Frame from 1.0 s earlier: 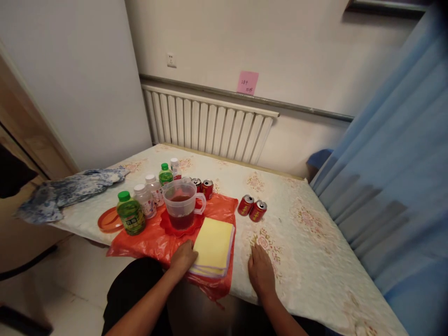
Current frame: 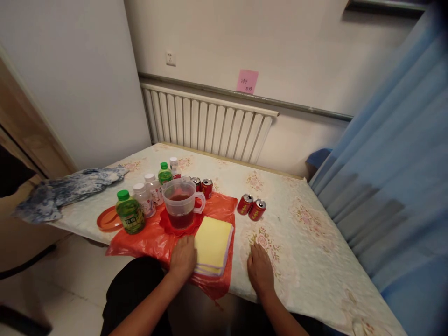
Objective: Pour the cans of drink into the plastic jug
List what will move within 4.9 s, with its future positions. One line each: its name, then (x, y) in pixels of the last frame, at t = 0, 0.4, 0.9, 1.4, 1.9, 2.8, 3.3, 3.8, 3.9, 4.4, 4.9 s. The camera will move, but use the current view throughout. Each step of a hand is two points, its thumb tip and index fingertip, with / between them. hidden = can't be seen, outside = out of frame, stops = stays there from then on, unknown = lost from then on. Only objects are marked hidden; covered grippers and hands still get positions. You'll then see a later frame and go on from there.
left hand: (193, 249)/(194, 244) (217, 242)/(223, 229) unknown
right hand: (252, 256)/(251, 246) (253, 256)/(251, 245) (252, 255)/(251, 245) (252, 256)/(251, 245) (252, 256)/(251, 246) (252, 256)/(251, 246) (252, 256)/(251, 245) (252, 256)/(251, 245) (252, 256)/(251, 246) (252, 255)/(250, 245) (241, 225)/(238, 216)

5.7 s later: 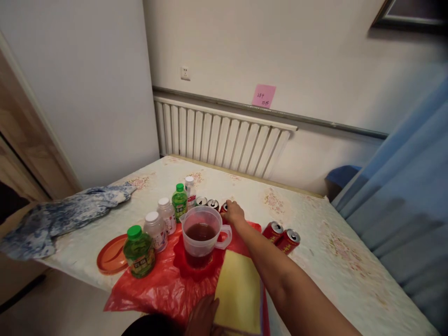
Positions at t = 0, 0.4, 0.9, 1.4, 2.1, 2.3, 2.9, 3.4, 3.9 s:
red drink can: (225, 211) (245, 219) (250, 315) outside (187, 324) (177, 321) (179, 319) (184, 322) (183, 323)
clear plastic jug: (202, 237) (202, 237) (202, 237) (202, 237) (201, 239) (197, 237) (219, 234) (246, 276) (246, 294)
left hand: (214, 327)/(216, 301) (214, 325)/(216, 301) outside/(234, 281) outside/(236, 325) outside/(188, 300) outside/(177, 298) outside/(175, 295) outside/(174, 306) outside/(170, 310)
right hand: (222, 213)/(227, 204) (247, 222)/(248, 205) outside/(242, 297) outside/(221, 323) (222, 228)/(225, 243) (218, 225)/(222, 239) (245, 217)/(252, 234) (270, 250)/(285, 272) (263, 271)/(280, 286)

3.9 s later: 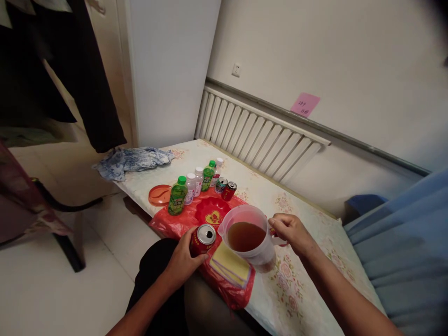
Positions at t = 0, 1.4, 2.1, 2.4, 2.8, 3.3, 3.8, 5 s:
red drink can: (203, 240) (210, 244) (211, 246) stops
clear plastic jug: (249, 237) (251, 243) stops
left hand: (203, 252)/(198, 228) (210, 257)/(206, 231) (210, 258)/(208, 233) stops
right hand: (267, 219)/(275, 233) (264, 224)/(272, 235) (264, 225)/(273, 236) stops

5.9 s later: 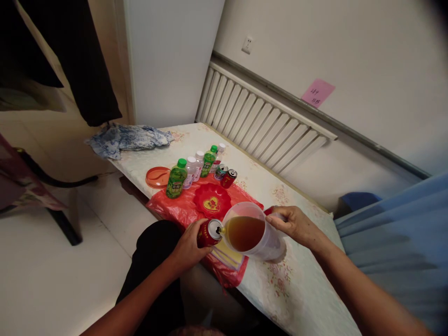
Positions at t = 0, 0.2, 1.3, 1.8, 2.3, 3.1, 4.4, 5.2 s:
red drink can: (210, 233) (210, 233) (208, 234) (204, 232) (202, 233) (213, 230) (287, 254) (292, 250)
clear plastic jug: (252, 233) (252, 233) (249, 233) (244, 203) (234, 195) (222, 186) stops
left hand: (209, 246)/(208, 220) (209, 246)/(208, 220) (206, 246)/(207, 220) (204, 244)/(201, 219) (201, 244)/(201, 220) (215, 243)/(212, 218) (239, 236)/(242, 230) (238, 235)/(241, 228)
right hand: (265, 218)/(279, 228) (265, 217)/(279, 228) (264, 217)/(277, 230) (268, 192)/(272, 204) unknown

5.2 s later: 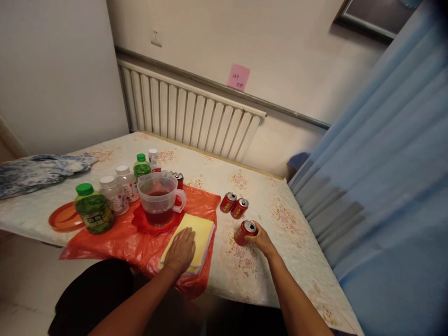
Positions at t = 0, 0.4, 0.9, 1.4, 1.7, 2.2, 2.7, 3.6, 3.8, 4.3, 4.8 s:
red drink can: (245, 232) (246, 232) (244, 233) (251, 223) (253, 218) (250, 214) stops
right hand: (247, 236)/(246, 222) (246, 232)/(250, 221) (243, 230)/(249, 225) (251, 225)/(253, 216) (254, 220)/(255, 208) (251, 215)/(251, 203) (249, 219)/(254, 211) (246, 219)/(251, 216) (247, 220)/(252, 215) stops

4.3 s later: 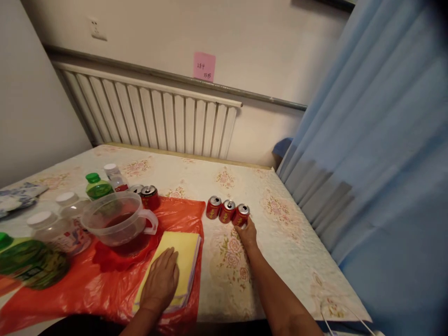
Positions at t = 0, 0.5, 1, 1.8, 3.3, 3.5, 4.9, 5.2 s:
red drink can: (241, 216) (241, 215) (241, 216) (241, 215) (241, 216) (241, 216) (226, 218) (226, 218)
left hand: (175, 266)/(178, 253) (176, 265)/(178, 253) (175, 265)/(177, 252) (175, 266)/(178, 253) (175, 266)/(178, 253) (175, 266)/(178, 253) (166, 270)/(174, 259) (165, 271)/(173, 259)

